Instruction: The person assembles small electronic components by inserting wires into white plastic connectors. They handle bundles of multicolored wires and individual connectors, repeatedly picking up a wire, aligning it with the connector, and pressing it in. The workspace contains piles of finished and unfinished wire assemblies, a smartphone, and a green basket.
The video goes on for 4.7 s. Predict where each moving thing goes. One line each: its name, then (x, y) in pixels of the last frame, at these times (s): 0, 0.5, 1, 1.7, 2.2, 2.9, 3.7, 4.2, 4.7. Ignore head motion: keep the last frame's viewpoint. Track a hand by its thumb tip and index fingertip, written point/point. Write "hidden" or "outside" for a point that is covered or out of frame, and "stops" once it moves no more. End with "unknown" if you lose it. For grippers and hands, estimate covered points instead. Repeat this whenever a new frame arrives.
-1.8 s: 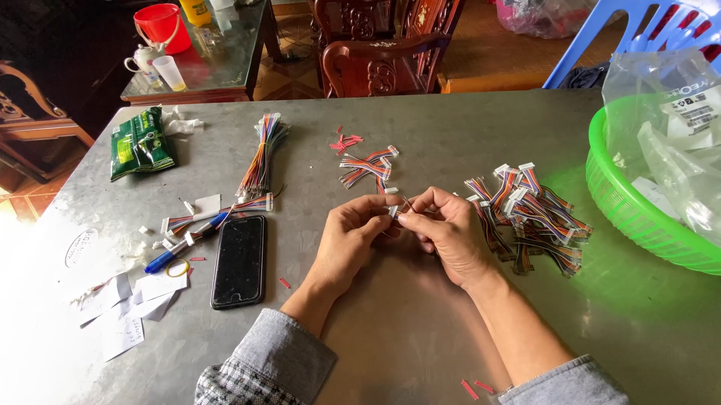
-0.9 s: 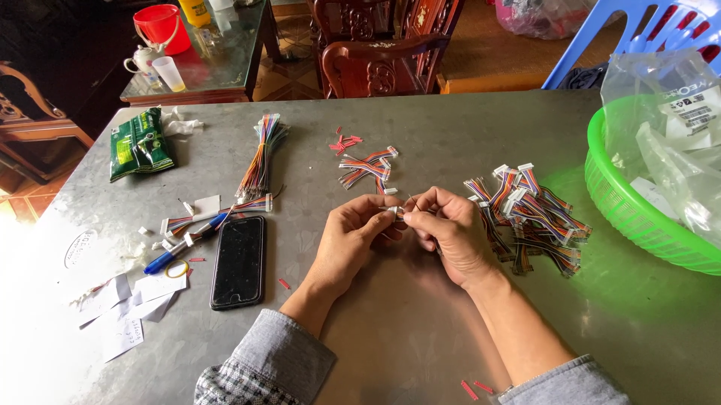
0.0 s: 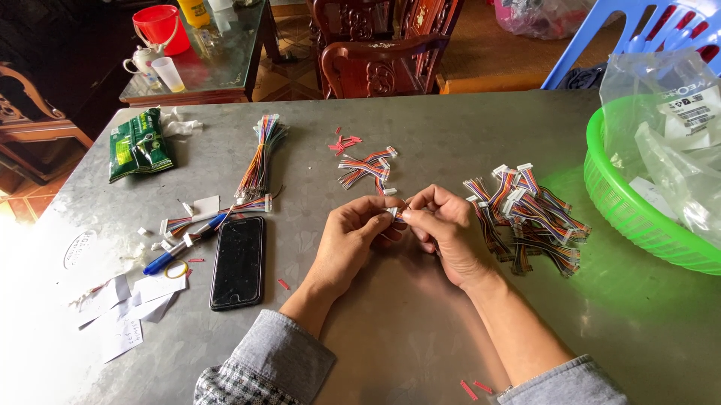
multicolored wire harness: (408, 216) (407, 217) (406, 217) (446, 203) (471, 228) stops
multicolored wire harness: (365, 164) (365, 164) (365, 164) (365, 164) (354, 168) (383, 206) (389, 201) (386, 207) (411, 188)
multicolored wire harness: (359, 174) (359, 174) (359, 174) (359, 174) (348, 177) (353, 244) (404, 238) stops
multicolored wire harness: (380, 155) (380, 155) (380, 155) (380, 155) (365, 164) (373, 222) (369, 195) stops
white plastic connector: (392, 211) (392, 212) (392, 213) (420, 201) hidden hidden (466, 209) stops
left hand: (391, 215)/(401, 203) (392, 217)/(401, 205) (392, 216)/(403, 204) (379, 233)/(373, 199) (342, 211)/(343, 196) (330, 187)/(343, 211) (349, 215)/(353, 203) (373, 219)/(368, 216) (358, 219)/(360, 213)
right hand: (404, 216)/(413, 215) (403, 224)/(413, 224) (400, 225)/(409, 225) (434, 203)/(442, 197) (362, 174)/(363, 145) (389, 208)/(392, 207) (406, 208)/(407, 211) (397, 218)/(397, 220) (420, 208)/(420, 211)

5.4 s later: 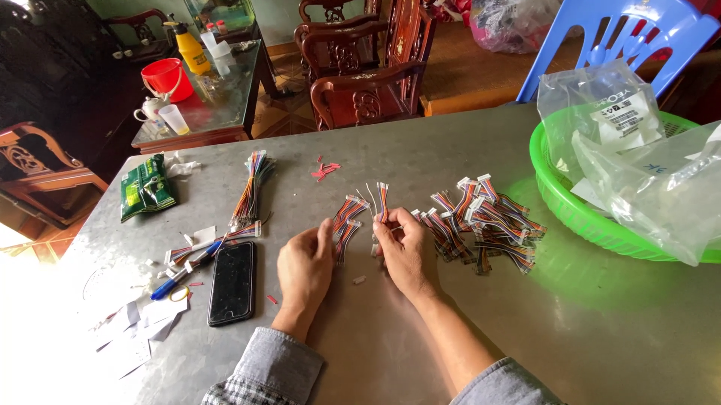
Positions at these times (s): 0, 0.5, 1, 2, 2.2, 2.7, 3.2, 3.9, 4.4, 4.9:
multicolored wire harness: (383, 206) (352, 232) (370, 214) (380, 215) (378, 220) (386, 222) (385, 216) (365, 224) stops
white plastic connector: hidden hidden hidden (353, 252) (350, 251) (350, 250) (361, 249) (354, 221) stops
left hand: (327, 220)/(332, 255) (316, 216)/(329, 232) (361, 237)/(359, 235) (344, 229)/(352, 230) (360, 251)/(357, 236) (370, 248)/(363, 241) (368, 258)/(367, 247) (349, 221)/(356, 214) (354, 223)/(360, 220) (354, 224)/(360, 216)
right hand: (376, 224)/(376, 227) (350, 253)/(348, 247) (360, 225)/(364, 231) (378, 207)/(386, 222) (371, 211)/(379, 219) (381, 214)/(382, 223) (374, 220)/(377, 219) (359, 233)/(362, 232) stops

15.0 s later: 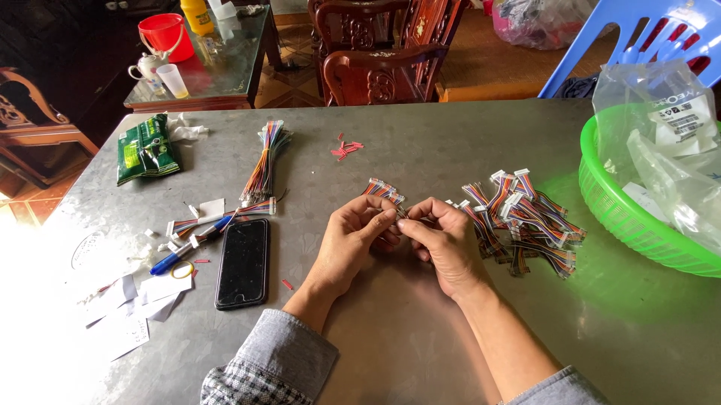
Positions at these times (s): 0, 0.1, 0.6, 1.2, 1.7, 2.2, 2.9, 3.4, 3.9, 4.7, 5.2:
multicolored wire harness: (406, 217) (406, 217) (409, 218) (407, 217) (406, 217) (406, 216) (408, 218) (408, 218) (408, 220) (408, 220) (456, 210)
white plastic connector: (397, 215) (396, 215) (393, 216) (393, 217) (396, 215) (396, 215) (392, 217) (394, 217) (393, 215) (394, 216) (434, 205)
left hand: (394, 213)/(397, 212) (395, 214)/(398, 213) (394, 225)/(398, 208) (392, 226)/(399, 209) (391, 211)/(394, 207) (394, 211)/(395, 213) (391, 224)/(398, 207) (393, 224)/(400, 208) (391, 224)/(400, 207) (392, 224)/(401, 208) (333, 188)/(335, 192)
right hand: (397, 225)/(405, 225) (397, 223)/(403, 225) (402, 224)/(411, 228) (396, 221)/(404, 225) (400, 223)/(406, 224) (397, 221)/(405, 224) (404, 226)/(413, 227) (403, 224)/(411, 224) (405, 220)/(411, 223) (404, 223)/(409, 225) (437, 208)/(443, 210)

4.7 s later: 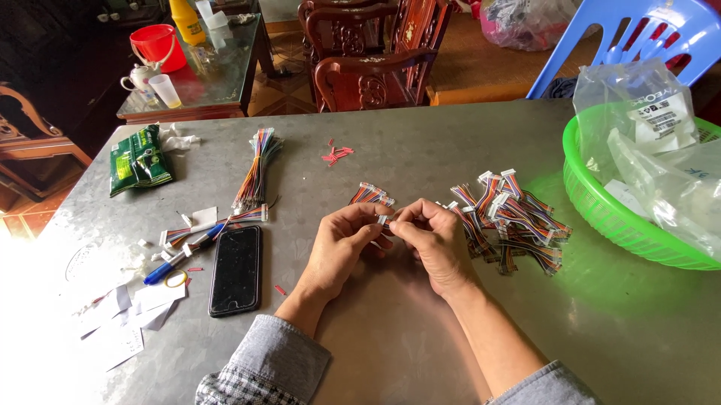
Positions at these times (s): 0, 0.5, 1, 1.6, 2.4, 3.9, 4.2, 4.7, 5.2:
multicolored wire harness: (397, 223) (444, 212) (453, 233) hidden hidden hidden hidden hidden hidden
multicolored wire harness: (380, 197) (380, 197) (378, 215) (385, 230) (391, 238) (394, 207) (403, 211) (400, 218) (405, 215)
white plastic connector: (383, 219) (423, 208) hidden hidden hidden hidden hidden hidden hidden
left hand: (382, 227)/(390, 211) (323, 193)/(325, 198) (349, 227)/(352, 215) (364, 237)/(367, 220) (365, 255)/(370, 226) (385, 229)/(392, 234) (383, 233)/(397, 242) (391, 239)/(398, 259) (389, 236)/(401, 238)
right hand: (393, 226)/(399, 228) (427, 210)/(432, 212) (397, 229)/(374, 219) (420, 217)/(424, 206) (406, 229)/(394, 221) (405, 204)/(396, 204) (390, 219)/(388, 224) (390, 217)/(399, 225) (397, 211)/(396, 219)

